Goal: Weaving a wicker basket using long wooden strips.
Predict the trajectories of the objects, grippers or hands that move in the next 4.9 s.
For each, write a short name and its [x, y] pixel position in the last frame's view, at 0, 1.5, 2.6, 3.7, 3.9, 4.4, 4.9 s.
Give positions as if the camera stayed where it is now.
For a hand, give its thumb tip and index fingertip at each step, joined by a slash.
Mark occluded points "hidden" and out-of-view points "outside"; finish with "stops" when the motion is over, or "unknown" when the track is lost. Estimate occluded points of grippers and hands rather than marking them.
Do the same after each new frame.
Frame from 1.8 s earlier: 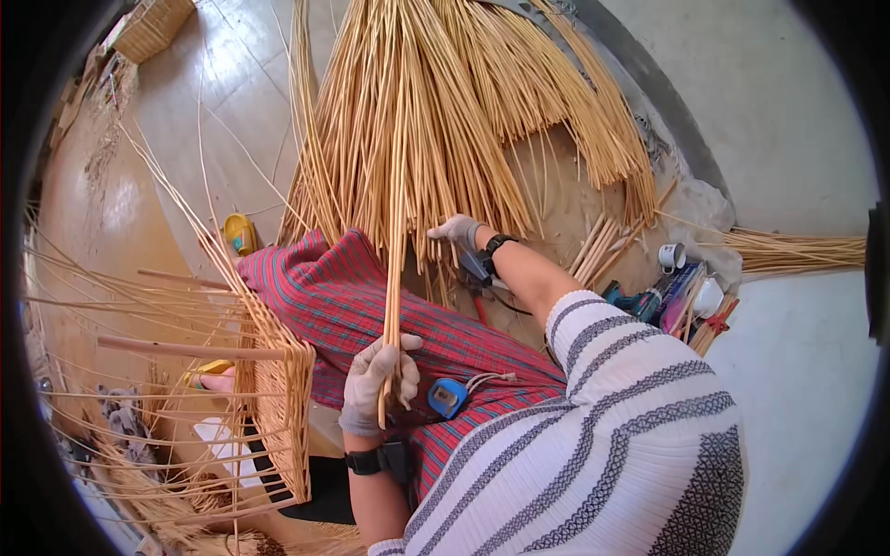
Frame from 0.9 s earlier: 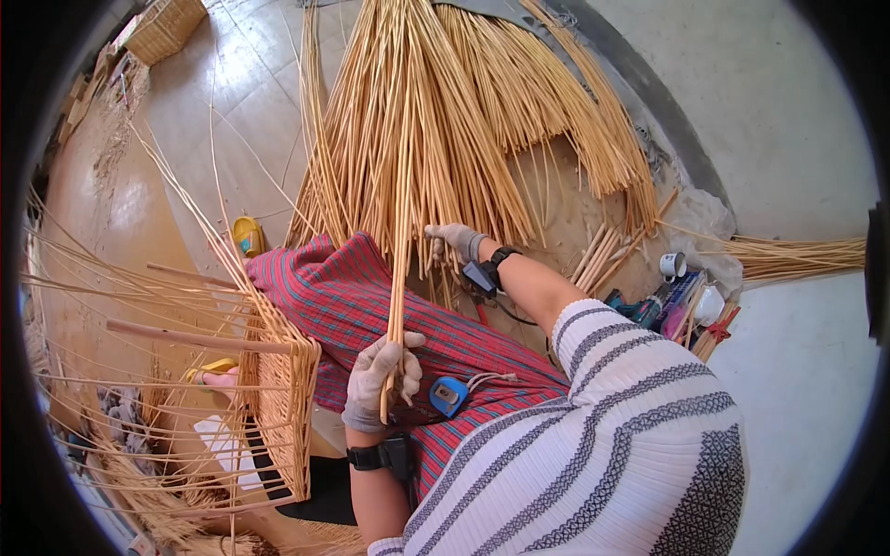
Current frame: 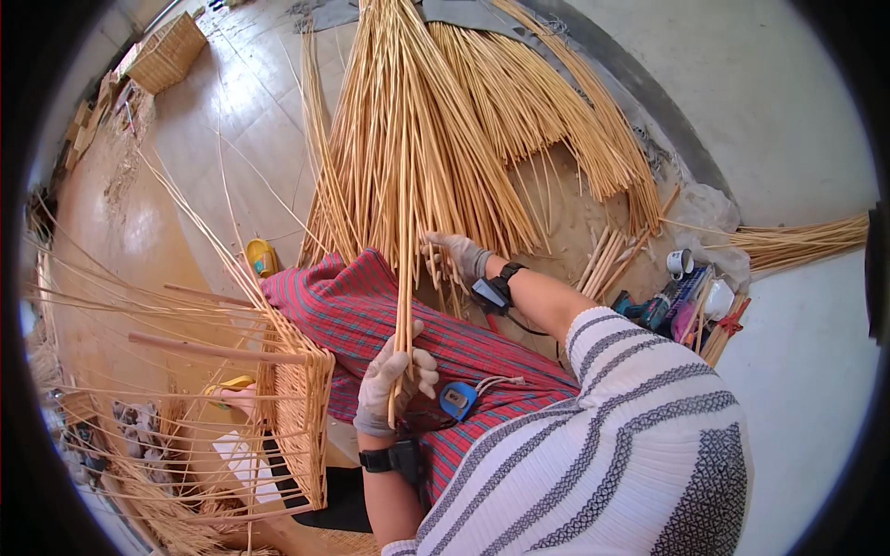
bunch of long wicker strips: [405, 285] [401, 278] [342, 328] [367, 312] [367, 317] [341, 317] [385, 338]
left hand: [401, 353]/[418, 329] [400, 356]/[413, 339] [368, 453]/[375, 429] [374, 492]/[351, 474] [371, 487]/[349, 473] [346, 544]/[341, 543] [374, 525]/[368, 523]
right hand: [426, 232]/[421, 249] [464, 246]/[453, 249] [372, 399]/[384, 417] [345, 306]/[347, 314] [350, 304]/[349, 313] [310, 290]/[308, 310] outside

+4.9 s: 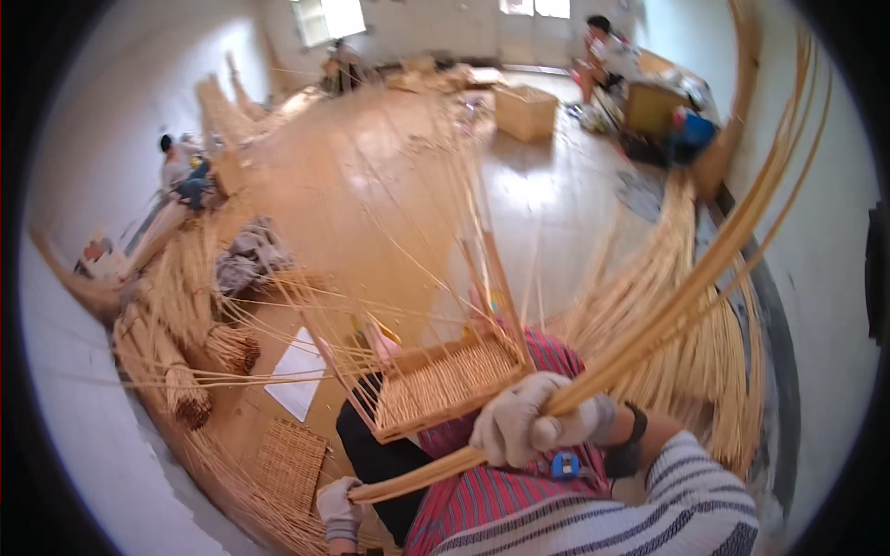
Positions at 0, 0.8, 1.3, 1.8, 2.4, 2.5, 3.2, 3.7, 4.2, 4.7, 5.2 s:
bunch of long wicker strips: [577, 392] [492, 343] [505, 355] [549, 387] [506, 421] stops
single wicker strip: hidden hidden hidden hidden [551, 362] [568, 357] [549, 358] [547, 356] [455, 322] [532, 361] [542, 352]
left hand: [361, 492]/[359, 487] [395, 457]/[389, 454] [419, 458]/[405, 461] [426, 477]/[426, 467] [472, 435]/[459, 431] [481, 435]/[473, 430] [447, 418]/[426, 382] [481, 390]/[465, 371] [474, 379]/[476, 383] [484, 379]/[481, 385] [480, 405]/[467, 387]
right hand: [546, 434]/[524, 462] [575, 358]/[583, 352] [671, 327]/[667, 331] [603, 324]/[596, 314] [499, 411]/[498, 403] [513, 409]/[513, 399] [597, 346]/[598, 344] [586, 337]/[589, 336] [445, 282]/[440, 269] [570, 322]/[560, 329] [576, 323]/[562, 331]

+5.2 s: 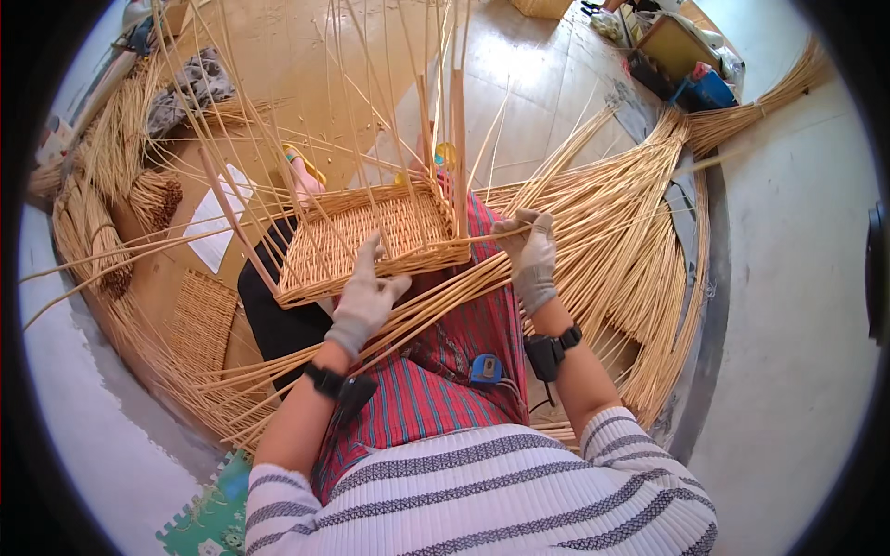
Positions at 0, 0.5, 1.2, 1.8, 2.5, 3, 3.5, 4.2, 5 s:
bunch of long wicker strips: [438, 302] [438, 302] [438, 302] [438, 302] [438, 302] [438, 302] [438, 302] [425, 341] [442, 343]
blue tape measure: [485, 370] [485, 370] [485, 370] [485, 370] [485, 370] [485, 370] [485, 370] [487, 369] [502, 74]
single wicker strip: hidden [463, 277] [497, 244] [380, 186] [452, 247] [437, 152] [500, 229] [489, 227] hidden
left hand: [401, 277]/[391, 250] [365, 323]/[373, 316] [300, 237]/[315, 199] [380, 249]/[384, 257] [380, 234]/[372, 249] [436, 232]/[437, 240] [429, 245]/[417, 226] [406, 325]/[414, 317] [215, 141]/[216, 129]
right hand: [539, 213]/[519, 216] [426, 299]/[408, 293] [535, 233]/[538, 230] [373, 127]/[362, 92] [492, 221]/[484, 220] [454, 148]/[462, 103] [548, 191]/[548, 189] [476, 378]/[487, 356] [488, 76]/[496, 77]

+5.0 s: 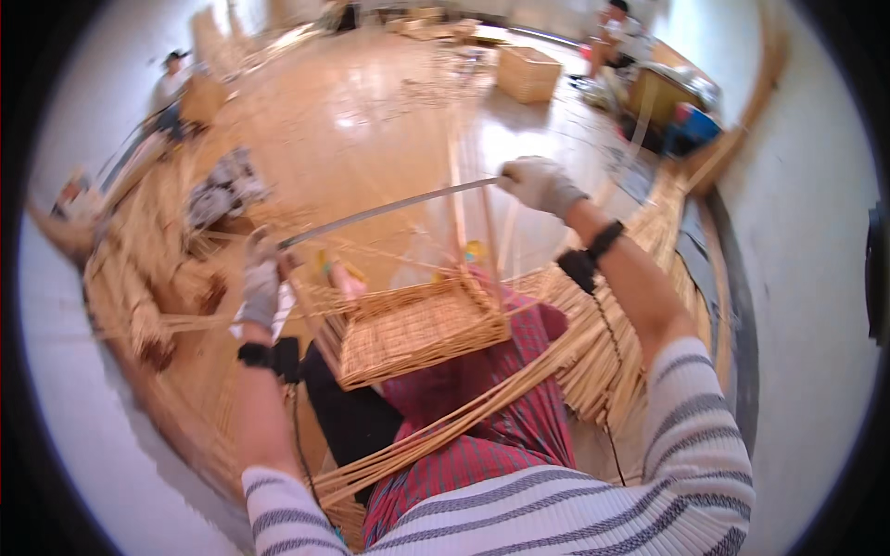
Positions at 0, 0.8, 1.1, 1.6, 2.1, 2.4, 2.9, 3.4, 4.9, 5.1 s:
unfinished wicker basket: [417, 328] [417, 328] [432, 321] [415, 331] [405, 334] [418, 332] [400, 335] [418, 327] [408, 327] [409, 326]
blue tape measure: [512, 181] [482, 187] [489, 281] [493, 429] [493, 429] [493, 429] [493, 429] hidden hidden hidden
single wicker strip: hidden hidden hidden [528, 311] [401, 341] [372, 342] [489, 267] hidden hidden hidden
single wicker strip: hidden hidden hidden hidden hidden hidden hidden [439, 355] [369, 280] [452, 321]
left hand: [274, 244]/[273, 233] [264, 247]/[268, 239] [351, 293]/[338, 271] [501, 342]/[488, 288] [484, 340]/[472, 316] [413, 314]/[424, 317] [495, 242]/[485, 236] [409, 396]/[408, 392] [400, 347]/[405, 355] [405, 350]/[404, 358]
right hand: [501, 184]/[507, 182] [493, 192]/[476, 181] [497, 383]/[473, 342] [541, 293]/[546, 286] [463, 343]/[456, 343] [484, 326]/[496, 296] [483, 303]/[493, 291] [455, 403]/[448, 383] [391, 287]/[377, 248] [457, 301]/[459, 278]

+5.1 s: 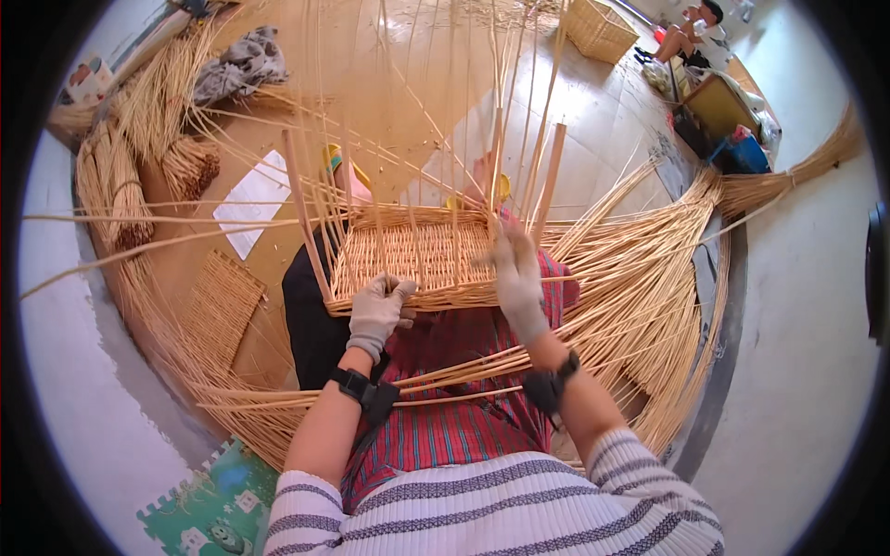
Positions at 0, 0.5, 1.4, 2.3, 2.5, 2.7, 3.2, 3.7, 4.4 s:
unfinished wicker basket: [421, 259] [427, 260] [426, 262] [417, 265] [423, 264] [427, 272] [420, 271] [444, 275] [441, 281]
single wicker strip: [480, 271] [557, 285] [545, 279] [566, 285] [566, 285] [566, 285] [566, 285] hidden hidden
left hand: [407, 282]/[402, 290] [408, 276]/[393, 277] [462, 275]/[453, 266] [450, 312]/[450, 282] [324, 265]/[305, 251] [328, 279]/[330, 276] [363, 285]/[353, 291] [347, 285]/[332, 262] [358, 354]/[361, 351]
right hand: [484, 245]/[493, 218] [510, 286]/[507, 282] [562, 267]/[564, 253] [447, 260]/[454, 232] [475, 302]/[474, 269] [491, 317]/[488, 279] [397, 330]/[380, 300] [406, 379]/[407, 352] [478, 353]/[474, 344]

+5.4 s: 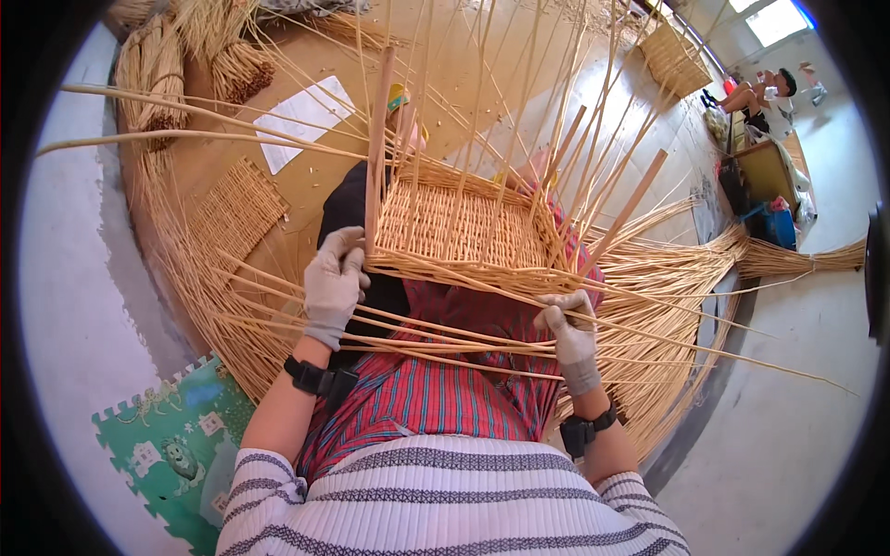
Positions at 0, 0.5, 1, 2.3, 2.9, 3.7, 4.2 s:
unfinished wicker basket: [463, 229] [468, 229] [467, 227] [482, 238] [472, 234] [471, 232] [468, 239]
single wicker strip: [549, 304] [467, 165] [568, 279] [582, 276] [591, 208] [626, 236] [607, 276]
left hand: [362, 252]/[363, 232] [420, 244]/[421, 257] [434, 241]/[408, 255] [494, 225]/[471, 213] [544, 258]/[539, 263] [538, 272]/[551, 259] [492, 265]/[515, 231]
right hand: [548, 310]/[557, 309] [475, 138]/[487, 95] [547, 270]/[543, 259] [605, 275]/[610, 274] [608, 210]/[624, 173] [616, 239]/[636, 239] [536, 250]/[549, 244]

